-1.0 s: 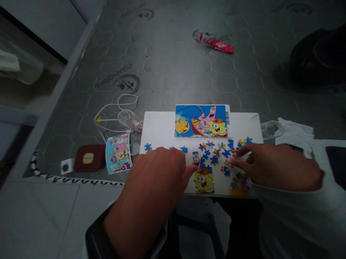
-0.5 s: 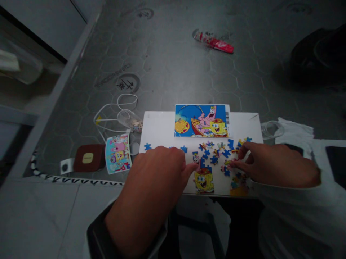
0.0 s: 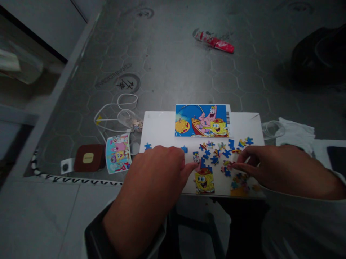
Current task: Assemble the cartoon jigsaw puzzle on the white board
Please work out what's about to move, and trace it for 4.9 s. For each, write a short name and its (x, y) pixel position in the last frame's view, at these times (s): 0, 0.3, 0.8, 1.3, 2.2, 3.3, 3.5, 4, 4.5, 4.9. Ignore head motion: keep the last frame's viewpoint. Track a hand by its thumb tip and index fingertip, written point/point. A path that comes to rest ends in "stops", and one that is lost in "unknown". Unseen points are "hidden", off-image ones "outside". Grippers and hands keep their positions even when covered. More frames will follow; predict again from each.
pink jigsaw piece: (228, 165) (211, 166) (202, 165) (196, 167) (195, 167) (191, 163) (191, 163) (191, 163) (195, 167) (194, 167)
left hand: (191, 162)/(175, 173) (191, 163)/(194, 166) (189, 162)/(194, 166) (189, 164)/(187, 167) (190, 166)/(187, 168) (187, 160)/(185, 165) (185, 159)/(182, 162) (186, 159)/(184, 163) (191, 167)/(189, 171) (190, 162)/(190, 162)
right hand: (234, 161)/(241, 164) (214, 162)/(217, 165) (208, 163)/(208, 167) (204, 167)/(212, 167) stops

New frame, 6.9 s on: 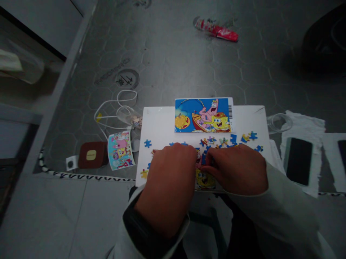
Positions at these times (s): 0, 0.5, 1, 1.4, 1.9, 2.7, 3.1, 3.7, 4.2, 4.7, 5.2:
pink jigsaw piece: hidden hidden hidden hidden (193, 164) (194, 163) (194, 168) (194, 168) (195, 173) hidden hidden
left hand: (191, 161)/(186, 165) (187, 157)/(188, 163) (189, 159)/(188, 167) (189, 159)/(188, 166) (183, 163)/(189, 167) (188, 162)/(186, 164) (188, 165)/(186, 168) (188, 164)/(184, 163) (189, 168)/(186, 168) (193, 170)/(185, 172) (193, 170)/(187, 169)

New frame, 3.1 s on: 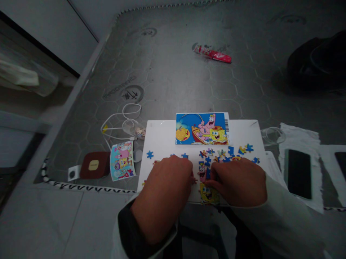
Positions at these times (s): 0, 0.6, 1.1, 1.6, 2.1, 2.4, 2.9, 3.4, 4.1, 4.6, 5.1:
left hand: (188, 177)/(187, 179) (189, 175)/(184, 174) (190, 179)/(187, 179) (193, 182)/(186, 184) (194, 182)/(188, 181) (193, 184)/(186, 183) (191, 184)/(186, 182) (189, 187)/(182, 186) (195, 170)/(189, 176) (185, 170)/(194, 166) (192, 168)/(196, 169)
right hand: (210, 178)/(218, 179) (209, 178)/(217, 180) (208, 178)/(218, 180) (208, 178)/(218, 179) (208, 178)/(218, 179) (208, 177)/(218, 180) (207, 179)/(219, 181) (208, 179)/(215, 180) (212, 185)/(217, 184) stops

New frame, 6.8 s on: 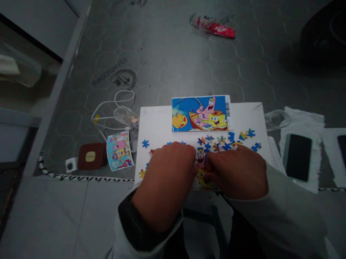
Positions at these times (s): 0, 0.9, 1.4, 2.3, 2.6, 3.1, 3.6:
left hand: (189, 163)/(188, 164) (191, 158)/(192, 165) (182, 162)/(196, 163) (188, 160)/(193, 163) (193, 162)/(190, 165) (194, 164)/(183, 165) (191, 163)/(182, 161)

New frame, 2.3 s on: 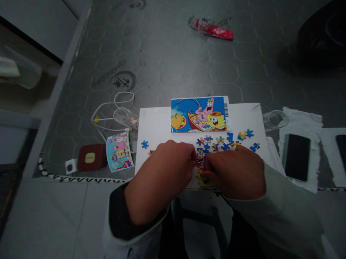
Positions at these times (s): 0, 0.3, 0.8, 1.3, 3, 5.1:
left hand: (187, 161)/(192, 164) (193, 162)/(190, 166) (193, 164)/(183, 165) (191, 164)/(181, 161) unknown
right hand: (206, 168)/(213, 169) (206, 168)/(213, 169) (206, 167)/(212, 169) (207, 168)/(212, 169) (226, 158)/(235, 162) (251, 157)/(259, 161)

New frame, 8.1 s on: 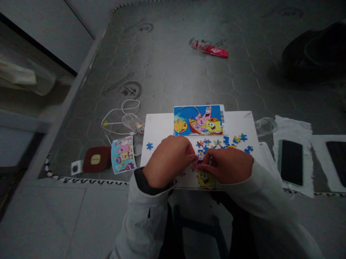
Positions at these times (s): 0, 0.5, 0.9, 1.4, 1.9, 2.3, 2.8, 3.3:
pink patterned jigsaw piece: (199, 161) (192, 154) (194, 153) (193, 153) (195, 158) stops
left hand: (194, 156)/(191, 160) (189, 150)/(188, 150) (189, 152)/(190, 154) (190, 151)/(191, 153) (192, 155)/(192, 159) stops

